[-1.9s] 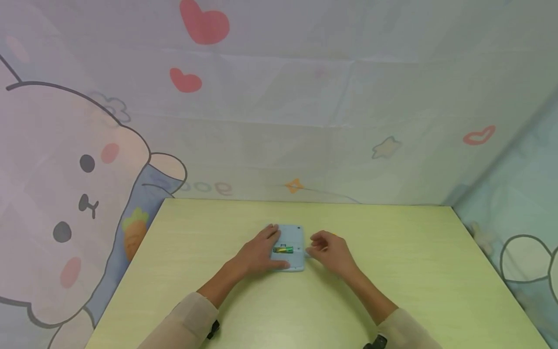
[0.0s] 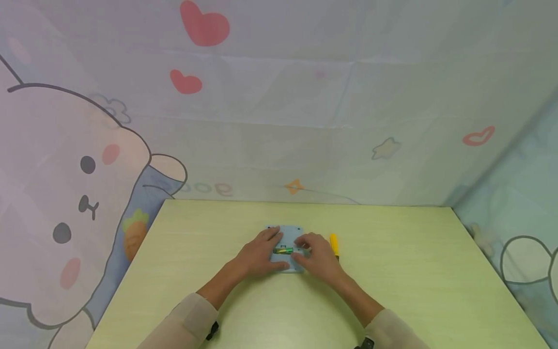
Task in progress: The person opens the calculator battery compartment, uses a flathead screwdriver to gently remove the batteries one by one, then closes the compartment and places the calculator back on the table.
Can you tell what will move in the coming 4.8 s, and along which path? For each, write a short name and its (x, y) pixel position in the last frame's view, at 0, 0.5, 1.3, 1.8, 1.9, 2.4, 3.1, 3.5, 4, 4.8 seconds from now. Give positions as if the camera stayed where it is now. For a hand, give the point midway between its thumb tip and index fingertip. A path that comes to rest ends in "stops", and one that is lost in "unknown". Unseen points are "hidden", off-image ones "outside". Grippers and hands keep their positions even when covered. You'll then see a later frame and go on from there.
green and yellow battery: (283, 250) (283, 250) (284, 250) (284, 250) (284, 251) (284, 251) (287, 250) (291, 251) (298, 250) (303, 248)

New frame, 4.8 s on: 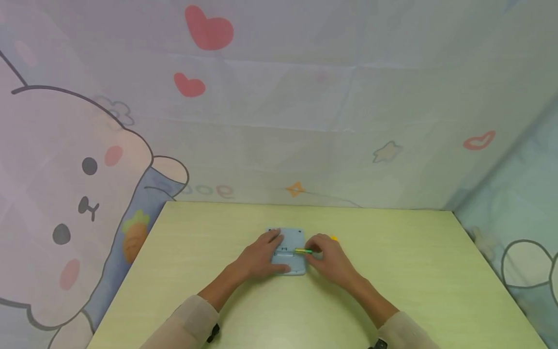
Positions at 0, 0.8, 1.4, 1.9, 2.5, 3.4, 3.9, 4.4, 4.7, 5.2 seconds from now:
green and yellow battery: (303, 251) (310, 251) (315, 254) (316, 256) (316, 260) (317, 263) stops
right hand: (302, 248) (309, 248) (313, 250) (314, 253) (315, 257) (314, 259) stops

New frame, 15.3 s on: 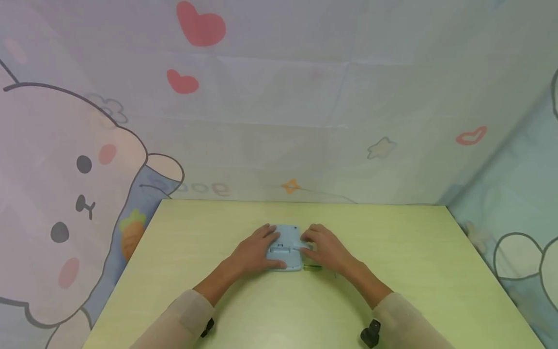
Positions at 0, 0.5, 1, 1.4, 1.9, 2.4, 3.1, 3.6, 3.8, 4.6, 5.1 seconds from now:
light blue battery cover: (303, 245) (298, 243) (295, 243) (292, 244) (288, 246) (283, 247) stops
right hand: (298, 242) (293, 240) (290, 239) (288, 240) (284, 241) (280, 242) stops

